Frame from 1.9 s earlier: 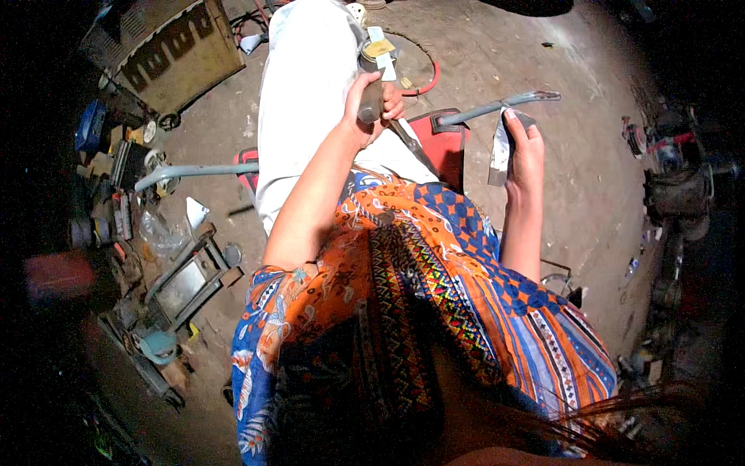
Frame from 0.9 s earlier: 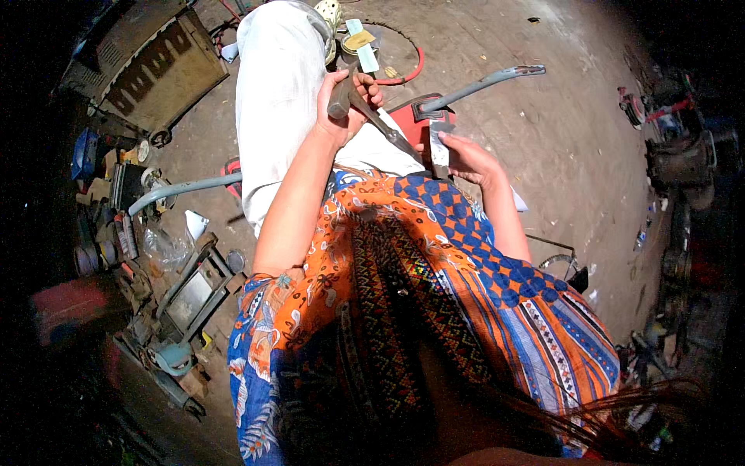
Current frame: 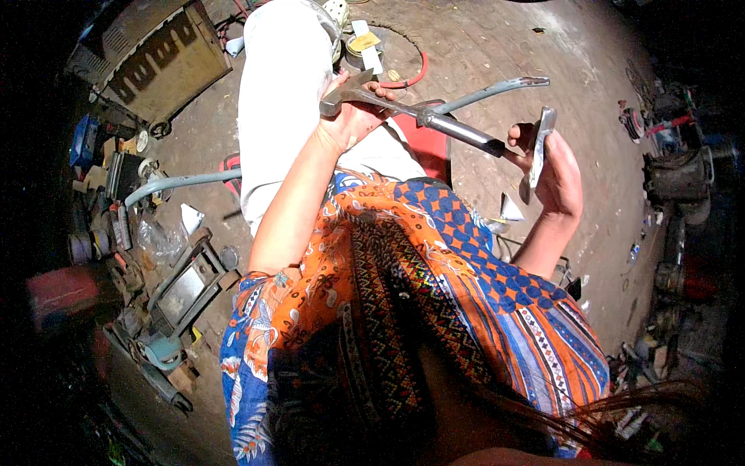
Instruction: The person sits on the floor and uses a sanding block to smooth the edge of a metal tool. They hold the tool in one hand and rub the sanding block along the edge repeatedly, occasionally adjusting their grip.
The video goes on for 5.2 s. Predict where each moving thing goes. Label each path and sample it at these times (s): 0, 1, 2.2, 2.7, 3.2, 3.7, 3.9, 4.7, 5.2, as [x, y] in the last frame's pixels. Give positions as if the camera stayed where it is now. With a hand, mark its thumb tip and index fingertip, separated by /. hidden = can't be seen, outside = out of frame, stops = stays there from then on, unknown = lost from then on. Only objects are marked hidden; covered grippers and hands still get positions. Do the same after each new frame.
metal hammer: [410, 112] [399, 102] [407, 143] [419, 163] [415, 159] [414, 148] [420, 151] [430, 152] [428, 145]
folded piece of sandpaper: [539, 151] [510, 164] [471, 129] [457, 134] [457, 140] [446, 140] [456, 134] [464, 133] [472, 118]
left hand: [346, 71]/[379, 81] [357, 56]/[378, 69] [407, 104]/[414, 118] [421, 132]/[433, 143] [423, 129]/[431, 145] [419, 112]/[434, 129] [435, 110]/[450, 129] [451, 157]/[443, 158] [441, 157]/[443, 153]
right hand: [551, 137]/[523, 125] [518, 156]/[492, 153] [476, 114]/[460, 115] [458, 125]/[450, 123] [457, 123]/[448, 134] [445, 119]/[432, 129] [458, 115]/[445, 125] [468, 114]/[456, 123] [463, 113]/[464, 112]

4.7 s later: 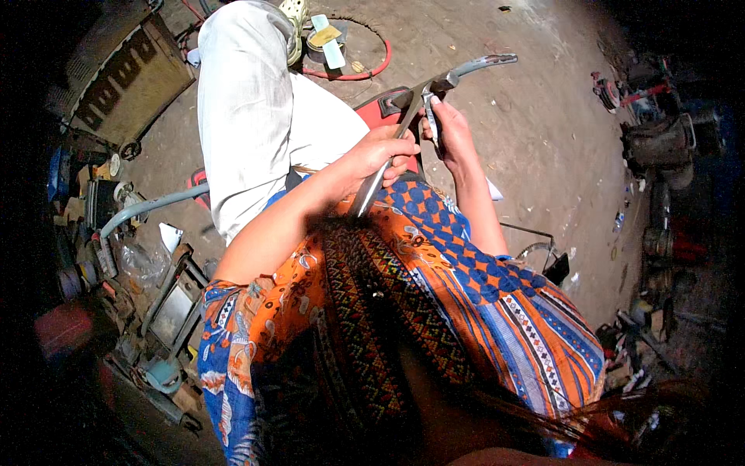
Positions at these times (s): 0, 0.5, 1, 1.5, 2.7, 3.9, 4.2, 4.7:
folded piece of sandpaper: [431, 118] [437, 102] [411, 118] [412, 114] [405, 115] [410, 110] [413, 109] [406, 104]
left hand: [418, 145]/[410, 147] [407, 146]/[410, 142] [406, 143]/[407, 143] [404, 121]/[408, 142] [405, 134]/[403, 144] stops
right hand: [434, 99]/[422, 108] [427, 98]/[428, 97] [417, 129]/[415, 101] [421, 121]/[419, 106] [418, 132]/[409, 101] [423, 124]/[417, 98] [421, 125]/[420, 97] [417, 119]/[415, 98]

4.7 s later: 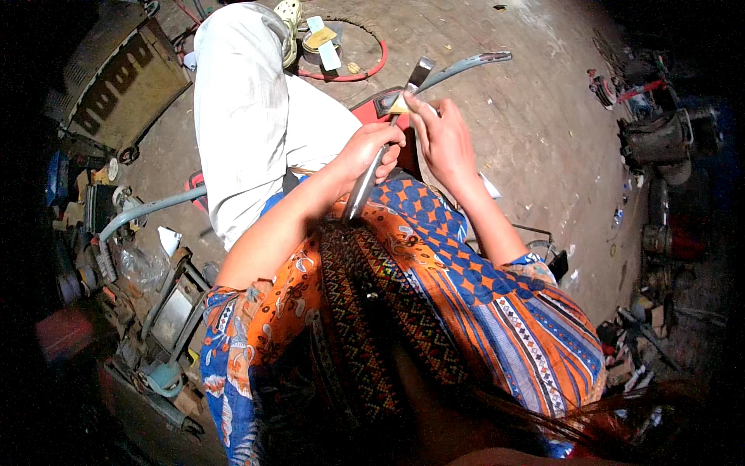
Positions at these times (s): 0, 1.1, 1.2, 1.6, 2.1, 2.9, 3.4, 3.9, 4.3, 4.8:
folded piece of sandpaper: [402, 104] [396, 105] [406, 89] [403, 92] [406, 99] [411, 94] [413, 95] [414, 98] stops

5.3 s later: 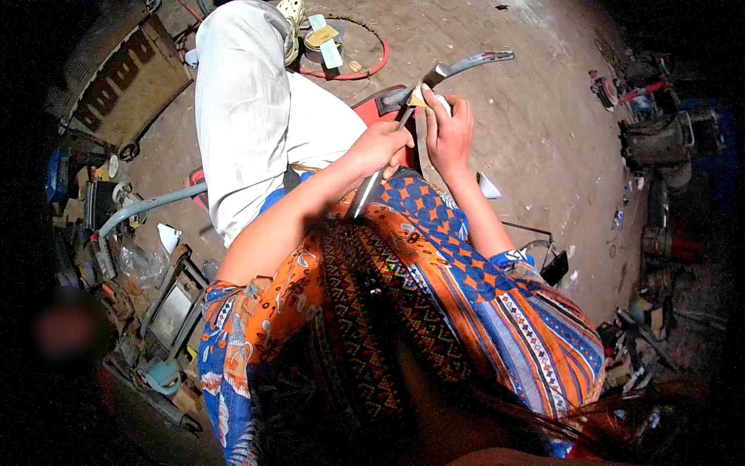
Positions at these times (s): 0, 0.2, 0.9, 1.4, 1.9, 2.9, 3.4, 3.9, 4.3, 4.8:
folded piece of sandpaper: [419, 98] [408, 86] [399, 116] [393, 118] [409, 86] [408, 92] [404, 95] [396, 99] [405, 91] [421, 94]
left hand: [410, 135]/[411, 144] [407, 136]/[408, 145] [404, 132]/[407, 141] [406, 133]/[402, 144] [410, 146]/[407, 146] stops
right hand: [424, 112]/[422, 90] [418, 102]/[413, 80] [413, 130]/[405, 110] [409, 129]/[403, 109] [421, 103]/[414, 86] [422, 110]/[413, 92] [419, 112]/[410, 95] [415, 113]/[408, 96] [421, 104]/[414, 86] [429, 105]/[425, 84]

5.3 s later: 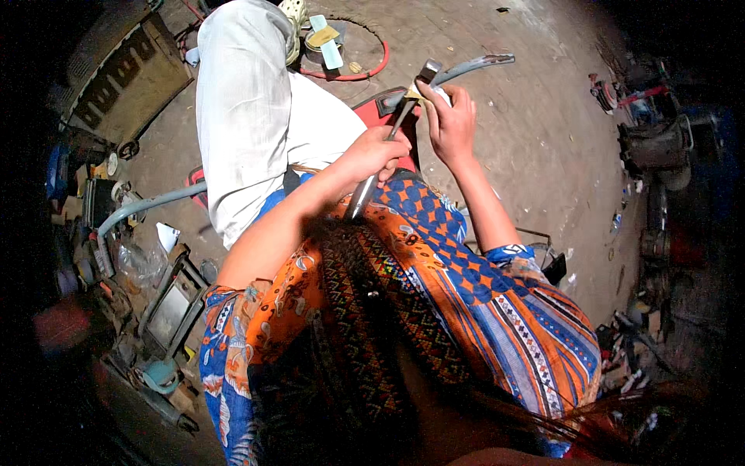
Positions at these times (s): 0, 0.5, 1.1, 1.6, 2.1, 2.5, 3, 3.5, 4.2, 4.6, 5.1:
folded piece of sandpaper: [416, 91] [414, 93] [429, 90] [420, 87] [407, 88] [403, 86] [401, 87] [409, 94] [406, 90] [449, 79] [412, 90]
right hand: [428, 103]/[420, 83] [426, 102]/[416, 87] [436, 100]/[426, 87] [434, 99]/[425, 82] [421, 98]/[415, 81] [420, 98]/[412, 81] [420, 99]/[411, 83] [422, 105]/[414, 89] [419, 101]/[413, 80] [453, 93]/[450, 73] [422, 101]/[412, 81]

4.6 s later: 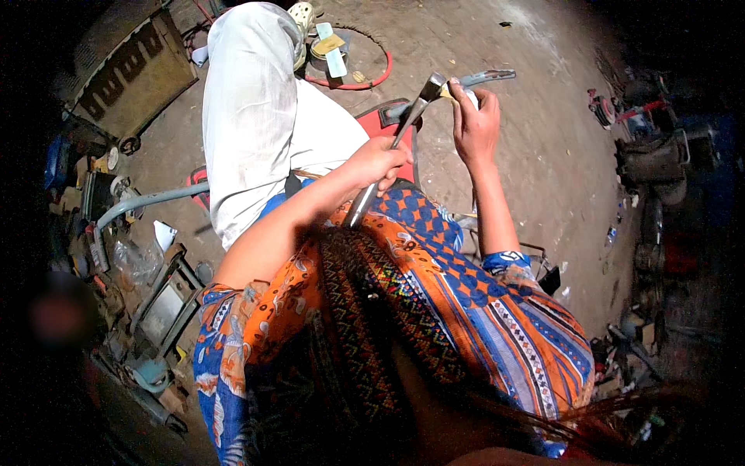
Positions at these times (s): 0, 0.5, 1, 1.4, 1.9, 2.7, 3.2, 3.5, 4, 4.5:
folded piece of sandpaper: [451, 92] [415, 101] [409, 98] [414, 94] [415, 97] [400, 99] [398, 96] [396, 106] [398, 95] [436, 98]
right hand: [454, 106]/[452, 86] [424, 113]/[415, 92] [421, 107]/[412, 91] [419, 105]/[409, 87] [426, 101]/[419, 87] [418, 108]/[411, 94] [412, 107]/[406, 92] [410, 116]/[404, 101] [413, 106]/[408, 92] [448, 111]/[439, 96]

